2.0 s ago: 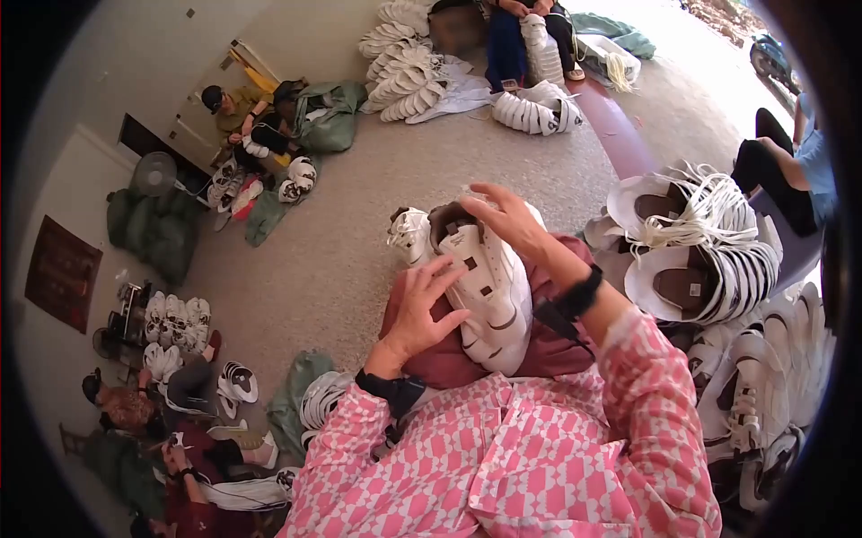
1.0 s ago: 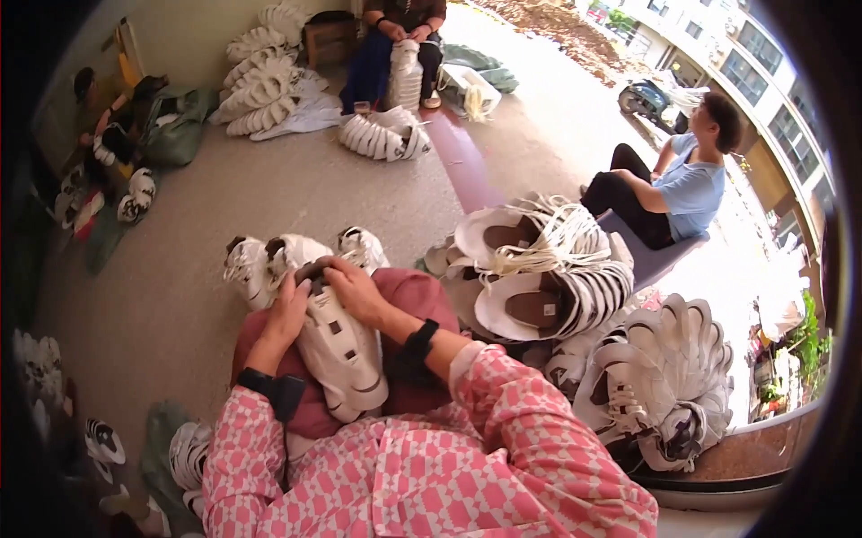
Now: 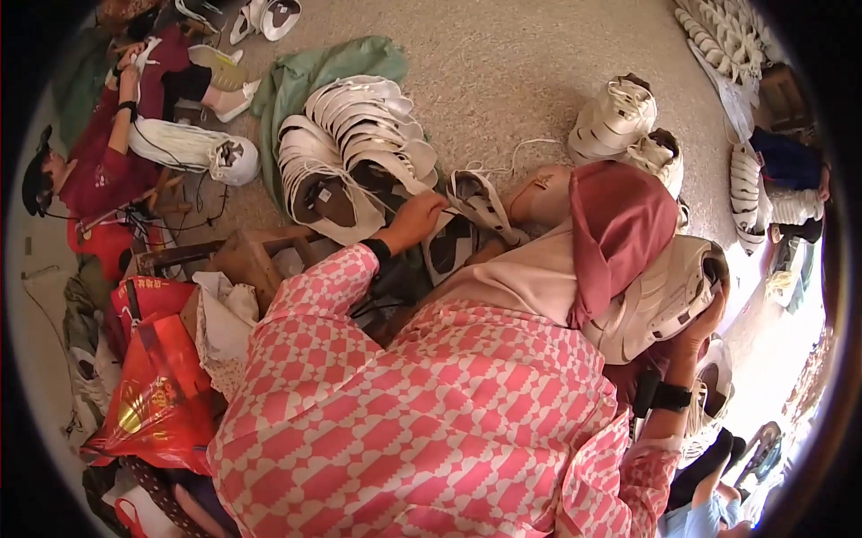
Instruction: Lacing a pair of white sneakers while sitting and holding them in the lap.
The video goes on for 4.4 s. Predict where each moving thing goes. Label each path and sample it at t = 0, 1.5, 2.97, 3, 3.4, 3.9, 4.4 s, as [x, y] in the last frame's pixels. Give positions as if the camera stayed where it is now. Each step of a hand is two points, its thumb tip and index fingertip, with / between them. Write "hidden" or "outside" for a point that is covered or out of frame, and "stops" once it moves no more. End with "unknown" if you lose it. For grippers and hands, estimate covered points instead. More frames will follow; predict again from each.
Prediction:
nested stack of white sneaker uppers: [656, 296] [653, 279] [646, 262] stops
white sneaker upper with brown lining: [451, 249] [480, 137] hidden [805, 404] [775, 423] [731, 457] [728, 458]
white sneaker upper with brown lining: [482, 204] [496, 209] [566, 258] [568, 256] [553, 241] [577, 214] [611, 245]
left hand: [442, 215]/[445, 208] [469, 110]/[491, 82] unknown
right hand: [721, 290]/[718, 262] [713, 271]/[711, 249] [737, 457]/[761, 416] [730, 463]/[756, 422] [764, 458]/[794, 384] [711, 475]/[735, 458] [715, 452]/[729, 479]

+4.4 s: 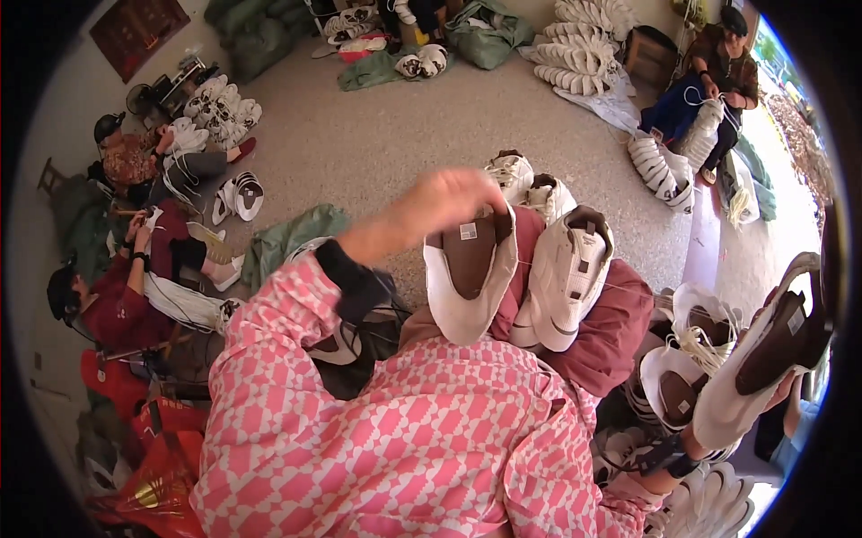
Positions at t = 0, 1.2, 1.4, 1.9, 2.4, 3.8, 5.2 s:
white sneaker upper with brown lining: [762, 356] [759, 341] [737, 332] [551, 293] [532, 288] [660, 260] hidden
white sneaker upper with brown lining: [470, 269] [457, 257] [476, 221] [489, 246] [478, 249] [706, 271] [544, 281]
left hand: [493, 191]/[501, 206] [454, 212]/[447, 207] [446, 159]/[439, 156] [514, 211]/[507, 214] [517, 199]/[521, 230] [561, 160]/[565, 173] [574, 211]/[571, 192]
right hand: [745, 367]/[785, 370] [735, 328]/[776, 336] [734, 319]/[779, 320] [589, 280]/[575, 278] [559, 279]/[563, 276] [707, 278]/[696, 249] [595, 220]/[584, 207]

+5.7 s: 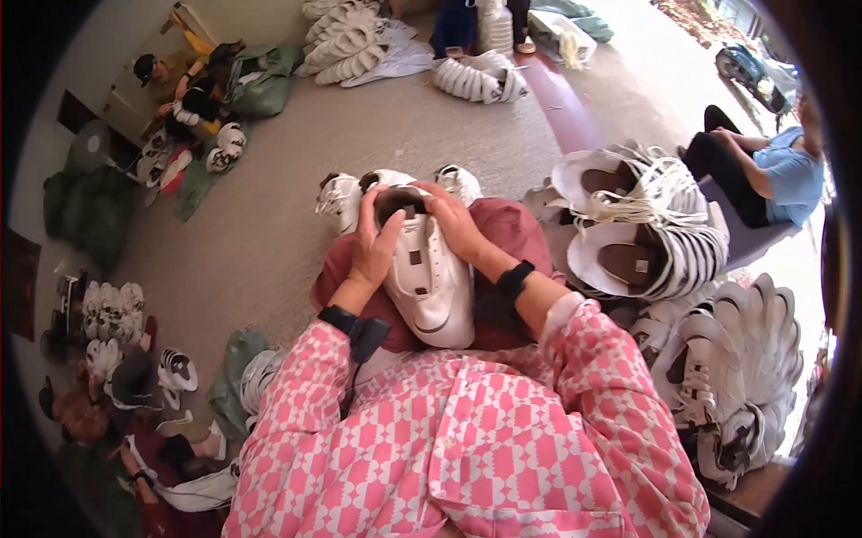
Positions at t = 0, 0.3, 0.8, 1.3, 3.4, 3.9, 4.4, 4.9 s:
white shoelace: hidden hidden [613, 202] [546, 213] [436, 310] [439, 304] [447, 307] [428, 309]
left hand: [399, 213]/[385, 185] [396, 210]/[381, 184] [390, 213]/[376, 186] [388, 213]/[365, 181] [297, 222]/[308, 219] [400, 192]/[406, 188] [369, 198]/[384, 191] [412, 266]/[414, 256]
right hand: [431, 198]/[415, 186] [448, 193]/[440, 188] [611, 195]/[607, 199] [478, 231]/[466, 236] [548, 153]/[537, 150] [439, 188]/[437, 189] [477, 195]/[465, 190] [465, 260]/[458, 251]

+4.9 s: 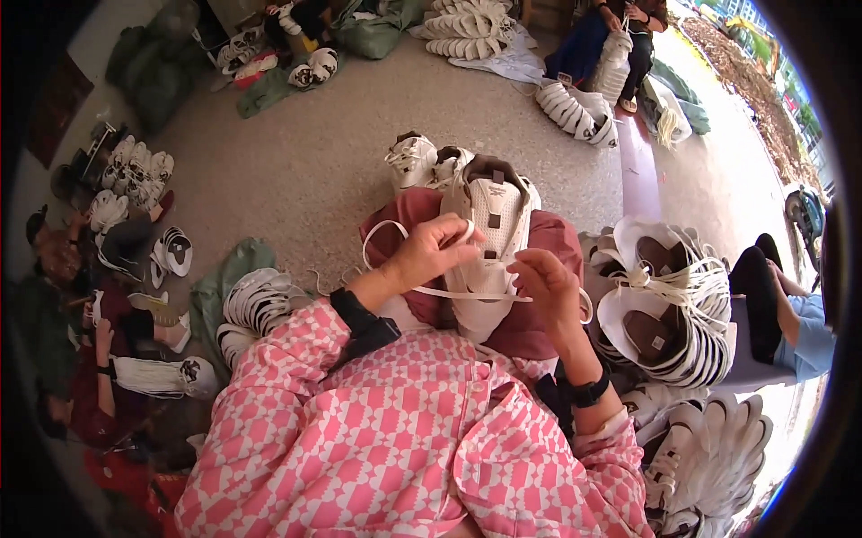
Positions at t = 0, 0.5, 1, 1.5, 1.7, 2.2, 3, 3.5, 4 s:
white shoelace: [471, 296] [475, 296] [476, 296] [476, 297] [475, 296] [475, 295] [475, 293] [471, 295] [454, 290]
left hand: [477, 249]/[482, 241] [484, 268]/[482, 256] [483, 260]/[483, 253] [482, 258]/[482, 253] [482, 258]/[482, 253] [482, 259]/[481, 253] [486, 268]/[482, 248] [461, 256]/[456, 247] [346, 239]/[339, 223]
right hand: [523, 267]/[520, 255] [510, 264]/[513, 261] [512, 266]/[511, 262] [512, 267]/[511, 262] [513, 267]/[512, 262] [508, 267]/[508, 262] [505, 256]/[502, 248] [501, 274]/[490, 250] [546, 271]/[540, 255]

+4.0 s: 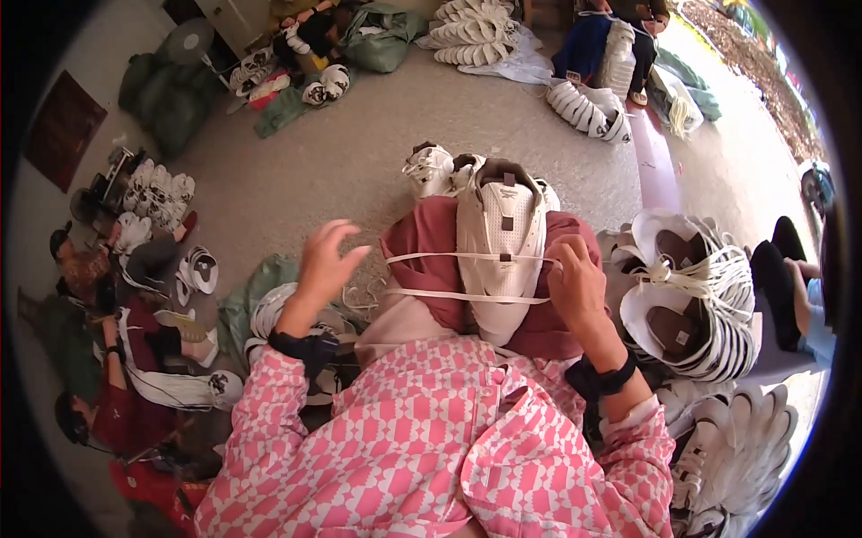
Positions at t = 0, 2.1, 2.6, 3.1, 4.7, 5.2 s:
white shoelace: [471, 296] [487, 256] [515, 260] [514, 265] [480, 261] [486, 263]
left hand: [363, 251]/[356, 235] [216, 243]/[227, 230] [507, 239]/[508, 234] [511, 253]/[512, 249] [443, 229]/[450, 211] [472, 263]/[475, 272]
right hand: [562, 272]/[554, 257] [722, 292]/[724, 280] [531, 265]/[534, 262] [531, 274]/[527, 273] [520, 259]/[524, 247] [512, 253]/[513, 243]

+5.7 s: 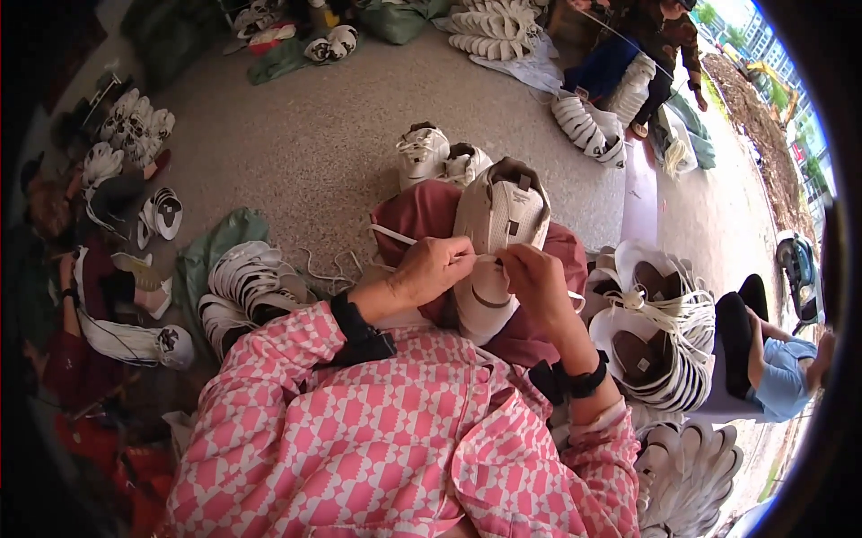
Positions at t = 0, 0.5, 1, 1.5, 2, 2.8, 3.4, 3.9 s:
white shoelace: [486, 258] [486, 263] [490, 261] [503, 265] [499, 269] [519, 277] [522, 271] [519, 266]
left hand: [472, 259]/[466, 261] [472, 258]/[465, 259] [484, 250]/[488, 232] [477, 255]/[495, 238] [483, 256]/[483, 243] [519, 236]/[537, 176] [518, 209]/[524, 214] [525, 222]/[528, 235]
right hand: [506, 260]/[504, 258] [504, 258]/[504, 260] [505, 259]/[507, 257] [510, 231]/[506, 232] [497, 257]/[489, 251] [563, 202]/[557, 195] [537, 191]/[533, 187] [528, 205]/[527, 197]

